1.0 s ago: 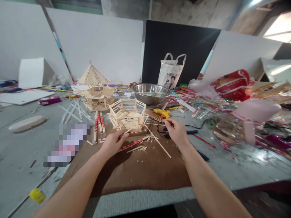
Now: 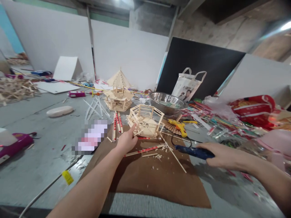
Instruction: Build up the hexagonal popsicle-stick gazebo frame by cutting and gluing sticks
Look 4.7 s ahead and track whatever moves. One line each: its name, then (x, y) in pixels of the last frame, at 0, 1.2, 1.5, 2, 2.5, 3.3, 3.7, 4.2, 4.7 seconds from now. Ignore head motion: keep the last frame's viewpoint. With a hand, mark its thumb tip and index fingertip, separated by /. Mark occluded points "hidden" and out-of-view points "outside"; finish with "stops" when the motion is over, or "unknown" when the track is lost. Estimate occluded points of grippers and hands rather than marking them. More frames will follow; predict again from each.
blue-handled cutting shears: (200, 153) (158, 127) (157, 127) (156, 128) (156, 128) (162, 128) (167, 134) (162, 137) (192, 135)
left hand: (134, 136)/(134, 123) (135, 138)/(137, 126) (135, 137)/(137, 126) (135, 137)/(137, 126) (135, 137)/(137, 126) (135, 137)/(137, 126) (140, 129)/(144, 131) (147, 136)/(148, 136) (143, 132)/(136, 139)
right hand: (207, 156)/(195, 148) (153, 132)/(159, 129) (151, 132)/(160, 129) (151, 133)/(160, 130) (153, 133)/(160, 131) (159, 133)/(163, 129) (169, 142)/(170, 126) (164, 146)/(166, 129) (188, 139)/(195, 127)

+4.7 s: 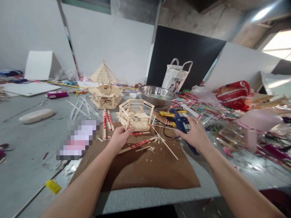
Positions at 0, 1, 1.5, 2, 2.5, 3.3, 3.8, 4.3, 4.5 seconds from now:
blue-handled cutting shears: (182, 124) (197, 131) (198, 132) (198, 132) (198, 132) (198, 132) (195, 133) (192, 125) (191, 122)
short bare wooden stick: (127, 125) (137, 129) (143, 134) (140, 143) (137, 143) (143, 142) (138, 135) (133, 131) (131, 129)
chopstick in red-printed wrapper: (137, 145) (137, 145) (137, 145) (137, 145) (143, 142) (142, 144) (141, 137) hidden hidden
left hand: (134, 127)/(128, 135) (137, 132)/(138, 133) (143, 136)/(141, 140) (146, 139)/(142, 145) (144, 140)/(141, 144) (142, 146)/(137, 146) (138, 139)/(137, 138) (132, 133)/(135, 129) (129, 132)/(131, 127)
right hand: (178, 129)/(184, 116) (189, 129)/(195, 128) (167, 126)/(164, 127) (159, 138)/(156, 138) (154, 145)/(150, 145) (175, 127)/(174, 127) (185, 130)/(197, 128) unknown

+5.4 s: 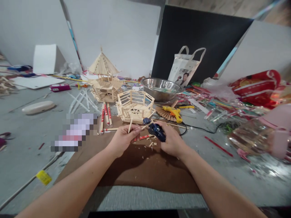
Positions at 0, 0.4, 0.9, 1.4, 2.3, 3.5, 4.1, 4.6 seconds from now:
chopstick in red-printed wrapper: (139, 130) (142, 132) (143, 134) (143, 133) (144, 134) (143, 133) (144, 135) (145, 135)
left hand: (141, 129)/(141, 134) (144, 130)/(143, 136) (145, 131)/(141, 140) (145, 131)/(142, 139) (146, 132)/(141, 141) (145, 133)/(140, 137) (144, 134)/(140, 139) (144, 133)/(138, 141)

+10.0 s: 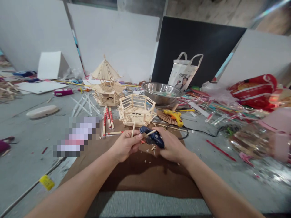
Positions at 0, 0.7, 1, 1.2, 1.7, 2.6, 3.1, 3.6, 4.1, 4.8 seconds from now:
blue-handled cutting shears: (156, 138) (153, 139) (157, 136) (157, 136) (157, 136) (157, 136) (158, 139) (163, 133) (160, 136) (159, 139)
short bare wooden stick: (133, 130) (139, 135) (146, 142) (148, 144) (151, 150) (141, 136) (137, 132) (135, 130) (137, 132) (136, 132)
left hand: (144, 133)/(141, 140) (147, 136)/(147, 143) (146, 143)/(148, 143) (142, 144)/(146, 142) (142, 145)/(142, 148) (146, 140)/(146, 147) (145, 135)/(139, 144) (142, 132)/(142, 138) (146, 136)/(143, 144) (147, 139)/(143, 145)
right hand: (158, 146)/(152, 130) (153, 139)/(149, 132) (152, 140)/(152, 140) (151, 140)/(153, 142) (151, 142)/(154, 145) (161, 129)/(157, 122) (162, 154)/(161, 127) (166, 141)/(161, 127) (162, 144)/(156, 131) (162, 147)/(155, 134)

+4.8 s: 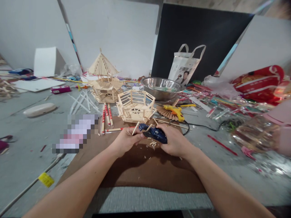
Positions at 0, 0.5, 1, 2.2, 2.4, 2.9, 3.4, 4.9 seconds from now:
short bare wooden stick: (135, 128) (135, 129) (135, 129) (134, 128) (134, 128) (135, 128) (139, 133) (139, 132)
chopstick in red-printed wrapper: (143, 134) (144, 134) (144, 134) (142, 134) (143, 134) (143, 135) (137, 135) (142, 136)
left hand: (146, 135)/(142, 141) (147, 135)/(143, 141) (147, 135)/(143, 141) (145, 133)/(139, 142) (145, 133)/(138, 142) (145, 133)/(139, 140) (139, 134)/(145, 133) (143, 135)/(139, 143)

